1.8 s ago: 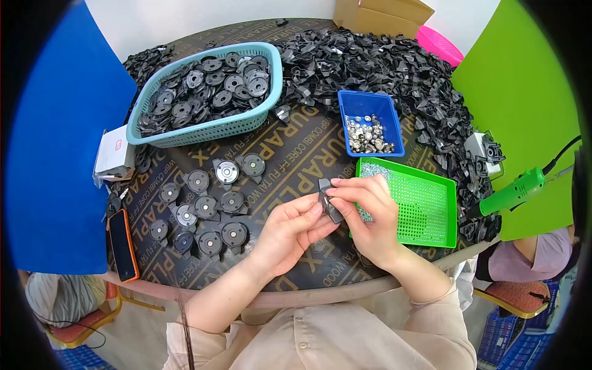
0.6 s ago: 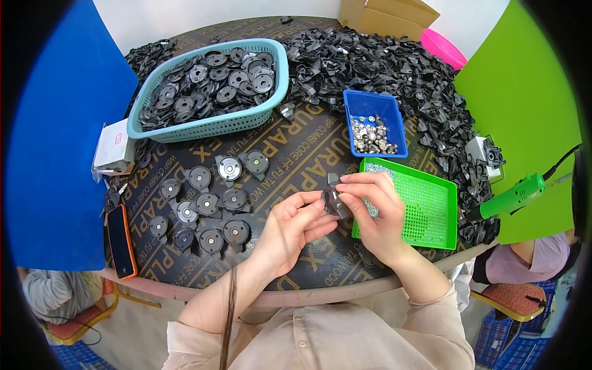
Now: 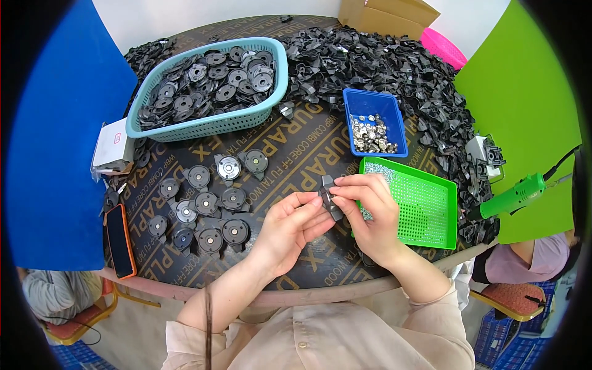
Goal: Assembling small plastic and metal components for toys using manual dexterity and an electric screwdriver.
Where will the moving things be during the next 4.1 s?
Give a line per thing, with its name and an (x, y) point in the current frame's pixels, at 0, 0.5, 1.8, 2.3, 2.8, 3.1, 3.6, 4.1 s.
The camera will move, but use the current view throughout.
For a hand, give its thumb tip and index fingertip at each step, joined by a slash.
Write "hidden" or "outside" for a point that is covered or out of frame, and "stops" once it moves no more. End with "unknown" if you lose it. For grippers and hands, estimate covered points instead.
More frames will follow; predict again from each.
black plastic disc: (327, 199) (327, 201) (272, 202) (266, 201) stops
black plastic disc: hidden hidden (315, 213) (320, 205) (334, 212) (336, 208) (331, 209) (333, 202)
left hand: (315, 198)/(320, 196) (316, 201)/(323, 199) (263, 219)/(274, 210) (325, 222)/(318, 193) (336, 219)/(336, 213) (336, 212)/(337, 206) (331, 208)/(333, 206) (322, 193)/(335, 196)
right hand: (339, 198)/(339, 191) (337, 201)/(339, 194) (321, 237)/(308, 222) (334, 205)/(324, 190) (364, 145)/(359, 132) (367, 130)/(367, 125) (376, 129)/(373, 121) (376, 134)/(376, 133)

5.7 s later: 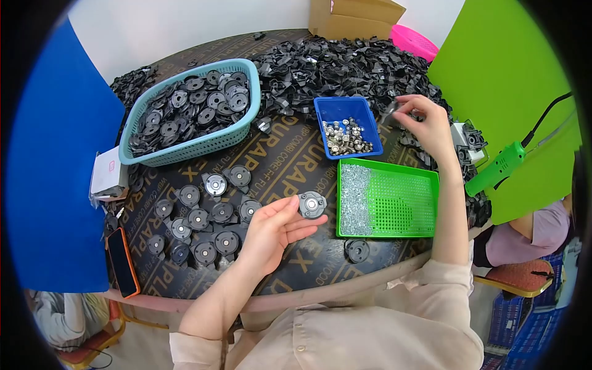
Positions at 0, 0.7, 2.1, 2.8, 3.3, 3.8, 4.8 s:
black plastic disc: (311, 204) (308, 208) (254, 244) stops
black plastic disc: hidden hidden hidden (313, 180) (309, 189) (299, 199) (311, 200)
black plastic clip: (390, 112) (308, 205) hidden hidden hidden hidden hidden
small silver metal cap: hidden hidden hidden (329, 166) (309, 188) (298, 200) (312, 200)
left hand: (294, 197)/(309, 200) (293, 201)/(309, 198) (296, 283)/(310, 262) (299, 180)/(305, 175) (298, 193)/(307, 185) (287, 188)/(300, 190) (297, 189)/(313, 196)
right hand: (398, 120)/(401, 119) (315, 204)/(316, 200) (336, 140)/(332, 135) (336, 168)/(338, 155) (321, 194)/(316, 185) (389, 136)/(380, 125) (346, 164)/(350, 157)

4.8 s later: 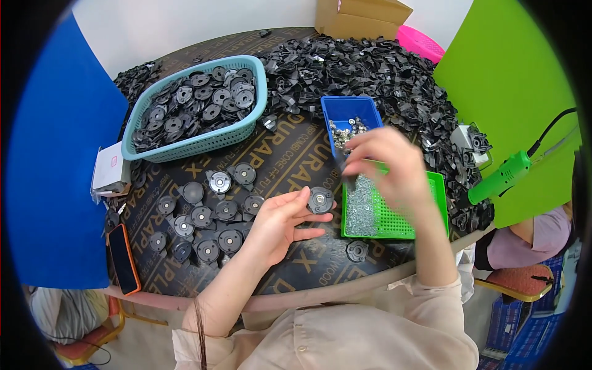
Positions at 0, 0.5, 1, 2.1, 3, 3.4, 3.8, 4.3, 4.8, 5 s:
black plastic disc: (320, 200) (315, 199) (316, 201) (191, 274) stops
black plastic disc: (357, 251) (357, 251) (357, 251) (357, 251) (335, 193) (318, 185) (316, 186) (322, 186) (327, 192) (333, 191)
black plastic clip: (348, 170) (320, 197) (321, 201) hidden hidden hidden hidden hidden hidden hidden
small silver metal cap: hidden hidden hidden hidden (350, 126) (318, 185) (317, 185) (322, 185) (327, 191) (333, 190)
left hand: (305, 188)/(321, 196) (304, 191)/(320, 196) (301, 184)/(323, 194) (243, 299)/(252, 279) (339, 195)/(333, 187) (301, 180)/(316, 179) (299, 182)/(312, 180) (303, 182)/(318, 181) (307, 187)/(323, 184) (312, 188)/(325, 183)
right hand: (356, 164)/(360, 157) (326, 195)/(329, 191) (326, 198)/(327, 193) (353, 131)/(354, 128) (355, 129)/(357, 127) (334, 189)/(330, 182) (347, 168)/(350, 156) (404, 123)/(399, 121) (396, 125)/(396, 120) (404, 114)/(408, 112)

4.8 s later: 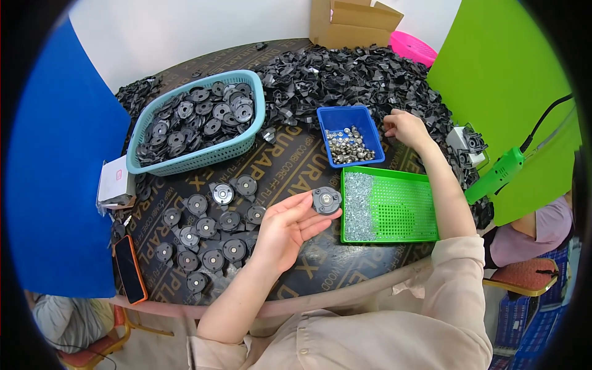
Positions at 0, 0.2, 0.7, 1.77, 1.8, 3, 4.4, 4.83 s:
black plastic disc: (326, 200) (331, 199) (325, 203) (280, 180) stops
bunch of black plastic discs: hidden hidden hidden hidden hidden (210, 100) (189, 109) (189, 110)
black plastic clip: hidden (400, 123) (327, 201) hidden hidden hidden hidden hidden
left hand: (306, 196)/(321, 192) (311, 196)/(324, 192) (313, 197)/(325, 194) (267, 167)/(267, 152) (254, 148)/(253, 131) (213, 115)/(208, 98) (188, 123)/(185, 111) (197, 106)/(191, 110)
right hand: (392, 131)/(392, 127) (399, 121)/(402, 119) (334, 201)/(338, 195) (381, 160)/(384, 149) (384, 158)/(387, 147) (374, 163)/(373, 157) (366, 160)/(366, 156) (396, 155)/(398, 144)

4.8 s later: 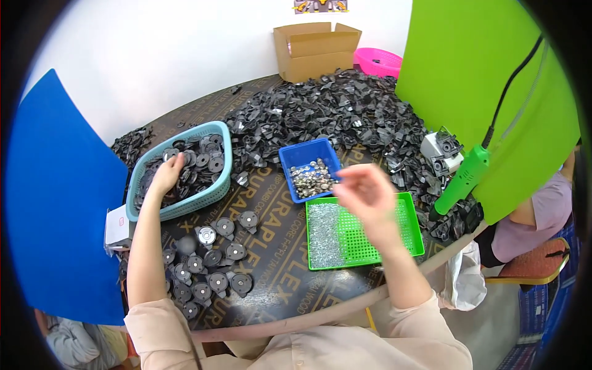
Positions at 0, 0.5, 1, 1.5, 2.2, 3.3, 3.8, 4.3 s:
bunch of black plastic discs: (178, 161) (187, 169) (168, 158) (177, 164) (327, 289) (316, 292) stops
left hand: (183, 157)/(180, 160) (193, 180)/(187, 163) (172, 165)/(166, 149) (182, 167)/(175, 146) (319, 304)/(329, 279) (274, 240)/(287, 227) (276, 241)/(287, 241) (271, 240)/(279, 245)

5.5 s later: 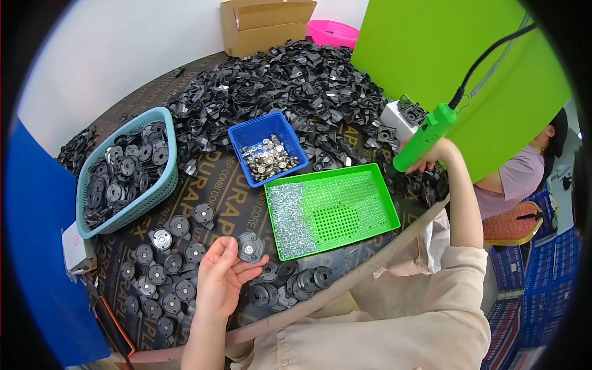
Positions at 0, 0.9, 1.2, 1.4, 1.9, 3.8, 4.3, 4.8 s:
black plastic disc: (249, 248) (253, 252) (252, 252) (252, 253) (251, 253) (251, 257) (248, 255) (251, 263)
right hand: (405, 163)/(400, 150) (397, 170)/(386, 150) (370, 148)/(353, 131) (372, 127)/(355, 111) (368, 122)/(362, 112) (424, 195)/(421, 173) (424, 106)/(429, 94) (424, 184)/(418, 160)

